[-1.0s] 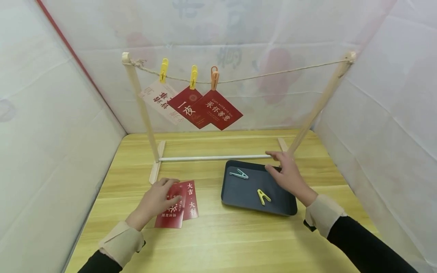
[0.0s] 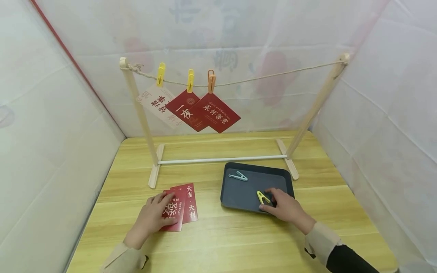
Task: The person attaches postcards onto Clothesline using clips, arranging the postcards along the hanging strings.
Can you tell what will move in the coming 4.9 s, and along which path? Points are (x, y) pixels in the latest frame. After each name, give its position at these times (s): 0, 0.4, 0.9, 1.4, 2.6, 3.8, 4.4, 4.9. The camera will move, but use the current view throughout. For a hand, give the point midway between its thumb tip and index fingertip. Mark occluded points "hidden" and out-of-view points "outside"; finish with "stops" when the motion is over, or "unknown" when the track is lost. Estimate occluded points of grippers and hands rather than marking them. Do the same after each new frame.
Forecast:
red postcard with large 發 character: (171, 210) (172, 211) (172, 210) (174, 214) (177, 197) (191, 173) (197, 164) (201, 155)
pale yellow clothespin: (263, 198) (263, 198) (261, 194) (261, 194) (262, 192) (268, 170) (273, 156) (273, 140)
left hand: (176, 208) (175, 207) (178, 204) (177, 201) (171, 182) (185, 161) (190, 151) (193, 141)
right hand: (267, 202) (269, 205) (267, 199) (267, 197) (265, 192) (270, 168) (274, 153) (275, 137)

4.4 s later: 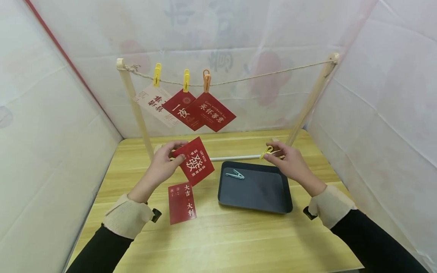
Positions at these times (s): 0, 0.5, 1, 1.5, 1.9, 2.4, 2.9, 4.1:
red postcard with large 發 character: (194, 162) (197, 153) (202, 143) (212, 138) (219, 134) (224, 126) (230, 119) (230, 116)
pale yellow clothespin: (267, 152) (266, 137) (266, 122) (268, 111) (264, 101) (259, 88) (254, 76) (242, 79)
left hand: (187, 149) (190, 140) (196, 131) (205, 127) (210, 126) (215, 118) (220, 113) (218, 109)
right hand: (269, 151) (270, 134) (269, 119) (270, 107) (269, 95) (262, 82) (256, 70) (245, 69)

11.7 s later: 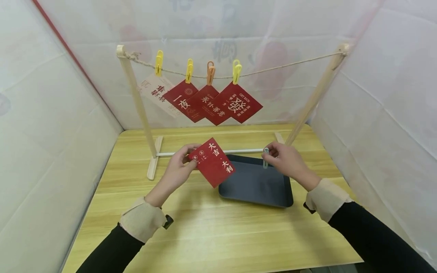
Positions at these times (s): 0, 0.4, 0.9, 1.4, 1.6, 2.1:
red postcard with 大吉大利 text: (212, 162) (225, 158) (231, 146) (239, 130) (243, 123) (250, 114)
light blue clothespin: (266, 158) (272, 142) (276, 129) (275, 105) (276, 95) (283, 66)
left hand: (201, 154) (213, 144) (218, 132) (226, 119) (230, 114) (238, 106)
right hand: (267, 155) (275, 138) (276, 124) (277, 99) (278, 89) (285, 57)

